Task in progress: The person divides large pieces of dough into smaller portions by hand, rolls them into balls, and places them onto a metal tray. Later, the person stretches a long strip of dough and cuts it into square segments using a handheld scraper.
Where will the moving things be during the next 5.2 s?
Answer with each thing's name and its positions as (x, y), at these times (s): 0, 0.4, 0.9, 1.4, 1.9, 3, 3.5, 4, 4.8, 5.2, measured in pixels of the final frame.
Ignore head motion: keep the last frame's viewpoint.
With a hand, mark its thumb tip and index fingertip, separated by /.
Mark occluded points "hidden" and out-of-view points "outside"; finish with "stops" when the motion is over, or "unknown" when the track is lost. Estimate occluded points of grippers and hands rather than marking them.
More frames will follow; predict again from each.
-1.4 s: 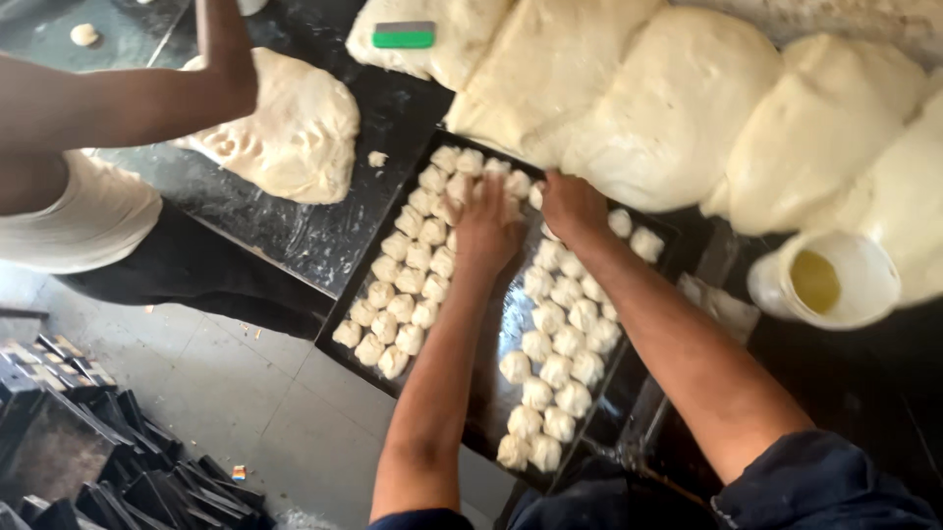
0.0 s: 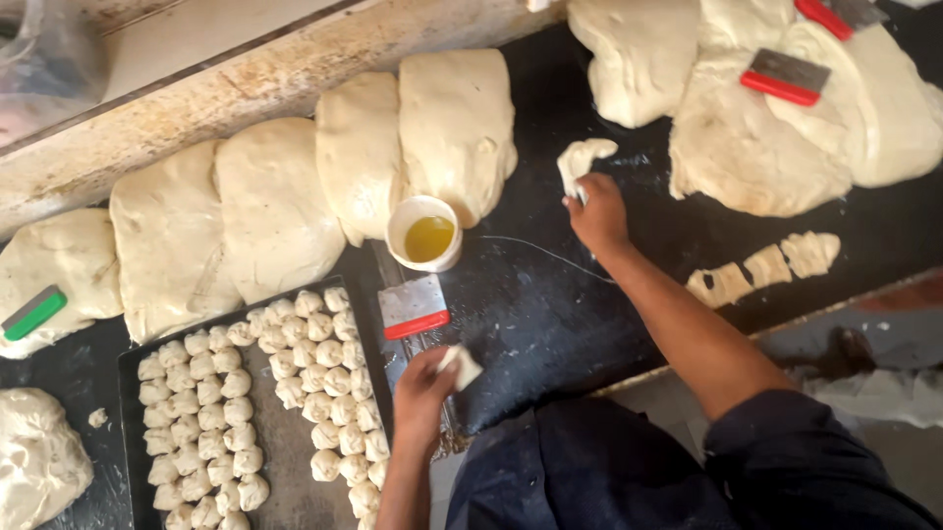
small dough portion: (463, 367) (410, 417) (482, 365) (497, 336) (513, 342) (506, 338) (508, 349) (464, 375) hidden hidden
short dough strip: (579, 160) (580, 146) (577, 232) (585, 234) stops
tiny dough scrap: hidden hidden hidden hidden hidden (568, 381) (572, 328) (575, 280) stops
left hand: (454, 367)/(449, 353) (395, 414)/(395, 404) (472, 363)/(467, 352) (498, 343)/(484, 334) (507, 349)/(494, 324) (512, 343)/(509, 337) (507, 365)/(484, 328) (467, 380)/(461, 360) (328, 498)/(318, 489) (370, 431)/(356, 418)
right hand: (565, 199)/(577, 182) (584, 149)/(584, 143) (579, 260)/(582, 262) (571, 319)/(565, 297) (509, 329)/(509, 317) (554, 391)/(551, 384) (512, 337)/(514, 328) (474, 390)/(458, 375) (295, 367)/(294, 361) (522, 405)/(523, 401)

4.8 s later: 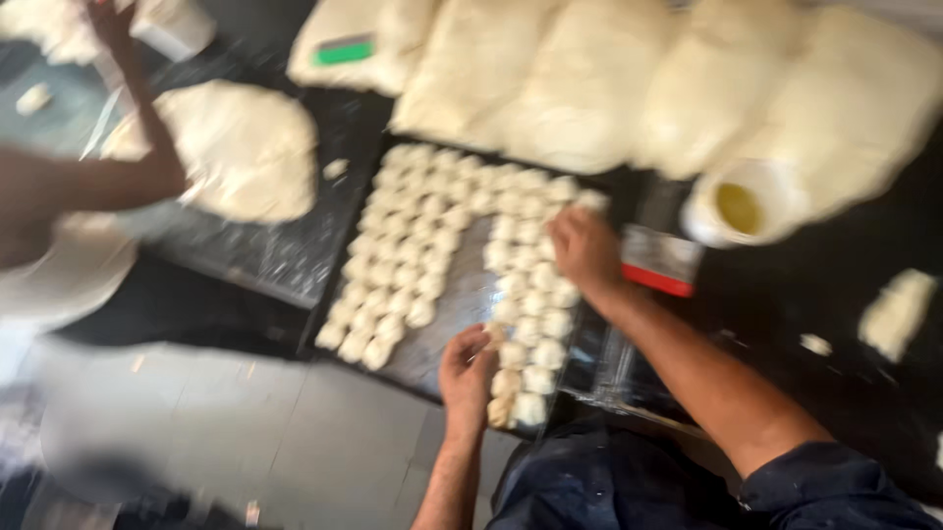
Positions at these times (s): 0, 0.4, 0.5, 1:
left hand: (490, 355)/(486, 342) (557, 332)/(552, 312) (632, 351)/(630, 330) outside
right hand: (552, 233)/(553, 228) (719, 425)/(718, 422) (785, 500)/(779, 494) outside

